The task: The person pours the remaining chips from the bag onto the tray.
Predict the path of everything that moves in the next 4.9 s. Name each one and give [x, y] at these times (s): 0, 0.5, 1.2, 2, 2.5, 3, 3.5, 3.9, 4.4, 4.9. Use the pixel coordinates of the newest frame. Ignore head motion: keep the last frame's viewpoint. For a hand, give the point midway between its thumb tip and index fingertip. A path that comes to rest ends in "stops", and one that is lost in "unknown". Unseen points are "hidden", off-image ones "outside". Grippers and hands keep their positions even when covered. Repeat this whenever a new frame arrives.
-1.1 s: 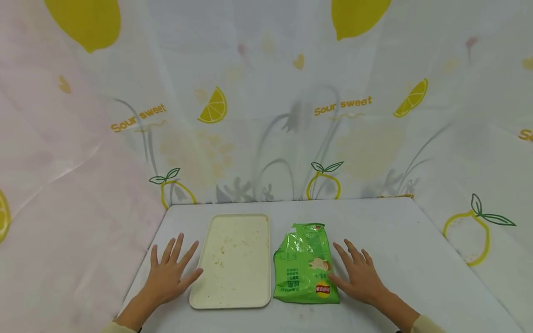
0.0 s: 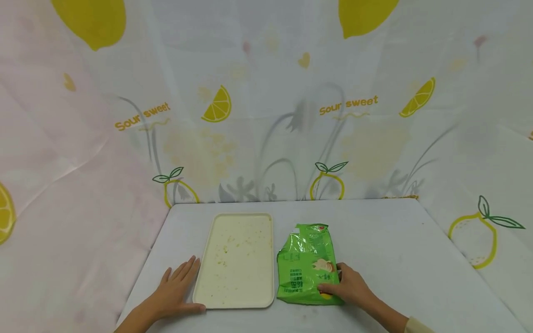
green chip bag: [308, 265] [308, 261] [307, 261] [304, 269] [303, 261] [292, 234] [273, 237] [274, 225] [262, 237] [257, 237]
right hand: [322, 279] [319, 279] [317, 276] [312, 287] [311, 281] [303, 252] [285, 256] [283, 247] [273, 255] [271, 252]

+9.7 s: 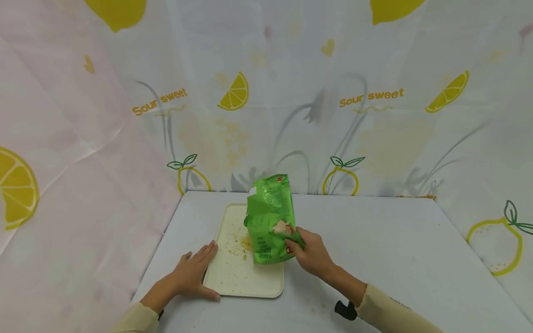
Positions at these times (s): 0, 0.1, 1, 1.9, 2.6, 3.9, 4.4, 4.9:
green chip bag: [272, 220] [272, 227] [272, 230] [271, 224] [271, 227] [271, 233] stops

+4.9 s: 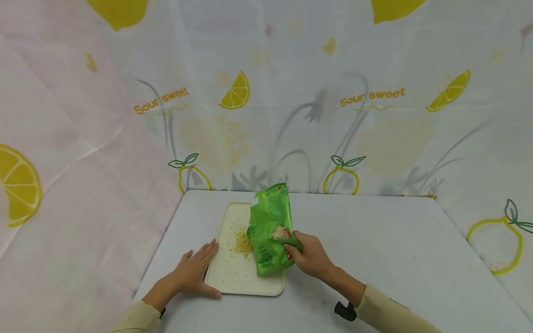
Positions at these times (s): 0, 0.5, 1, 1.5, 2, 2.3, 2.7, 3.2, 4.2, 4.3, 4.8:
green chip bag: [272, 230] [271, 225] [275, 220] [274, 228] [271, 226] [273, 228] [275, 226] [274, 219] [273, 229] stops

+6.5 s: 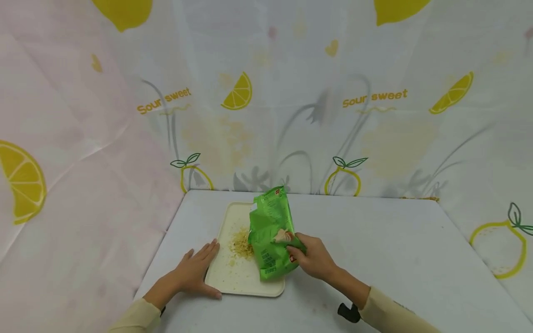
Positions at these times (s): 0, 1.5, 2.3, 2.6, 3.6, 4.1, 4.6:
green chip bag: [272, 233] [274, 231] [274, 230] [274, 230] [275, 222] [277, 227] [276, 228]

